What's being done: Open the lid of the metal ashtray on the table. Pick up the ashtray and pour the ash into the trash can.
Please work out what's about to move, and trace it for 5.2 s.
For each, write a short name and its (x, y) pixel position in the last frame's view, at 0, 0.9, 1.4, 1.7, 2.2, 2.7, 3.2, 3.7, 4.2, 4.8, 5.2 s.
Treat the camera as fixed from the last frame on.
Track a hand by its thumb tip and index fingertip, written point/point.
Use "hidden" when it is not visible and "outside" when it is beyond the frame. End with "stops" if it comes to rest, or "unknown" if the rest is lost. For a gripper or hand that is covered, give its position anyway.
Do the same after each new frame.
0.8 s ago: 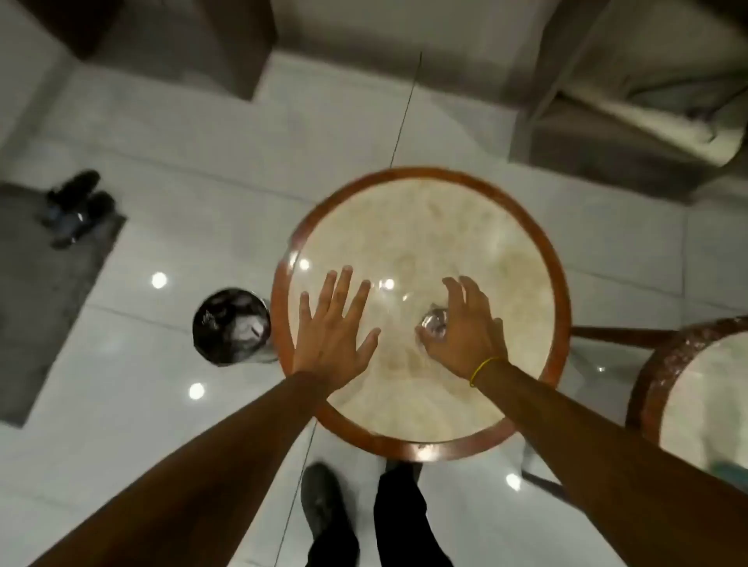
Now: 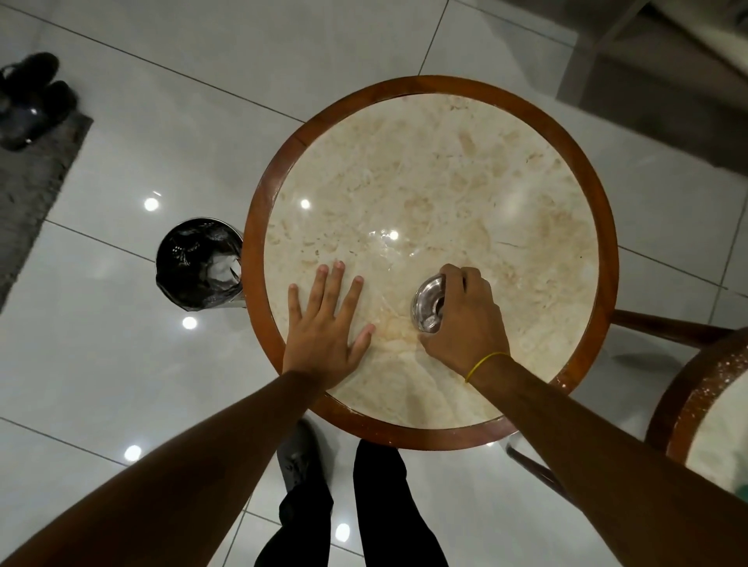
ring-shaped metal ashtray lid: (441, 304) (507, 297) (524, 288) stops
round metal ashtray bowl: (438, 306) (438, 306) (438, 306) (438, 306) (429, 292) (247, 213) (105, 261) (120, 265) (119, 268) (126, 266) (125, 264)
right hand: (420, 339)/(443, 276) (467, 327)/(517, 266) (495, 307)/(547, 258) (496, 310)/(528, 284) (455, 309)/(458, 294) (293, 211)/(287, 197) (158, 255)/(113, 240) (155, 240)/(110, 238) (163, 238)/(91, 238) (168, 240)/(131, 243) (163, 241)/(114, 241)

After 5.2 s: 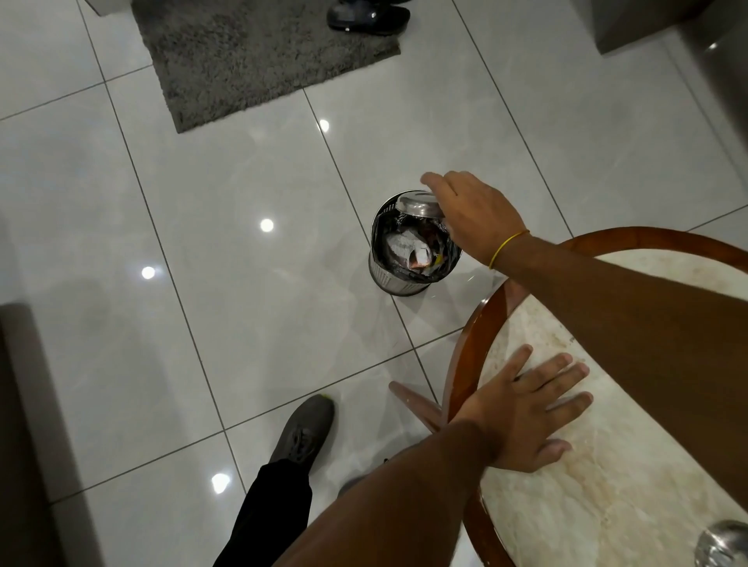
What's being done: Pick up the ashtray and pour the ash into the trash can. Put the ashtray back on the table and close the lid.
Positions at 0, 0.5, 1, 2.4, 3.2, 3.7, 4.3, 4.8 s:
ring-shaped metal ashtray lid: (725, 547) (725, 547) (725, 547) (725, 547) (725, 547) (720, 548) (653, 488) (630, 477)
round metal ashtray bowl: (421, 205) (419, 205) (419, 210) (683, 472) (632, 482) stops
left hand: (558, 437)/(573, 383) (560, 440)/(572, 384) (559, 439)/(572, 386) (574, 459)/(594, 403) (571, 447)/(588, 389) (569, 446)/(584, 386) stops
right hand: (460, 213)/(433, 181) (460, 213)/(430, 173) (457, 220)/(438, 198) (711, 526)/(720, 514) outside (695, 551)/outside (645, 516)/(705, 485) (618, 501)/(673, 466)

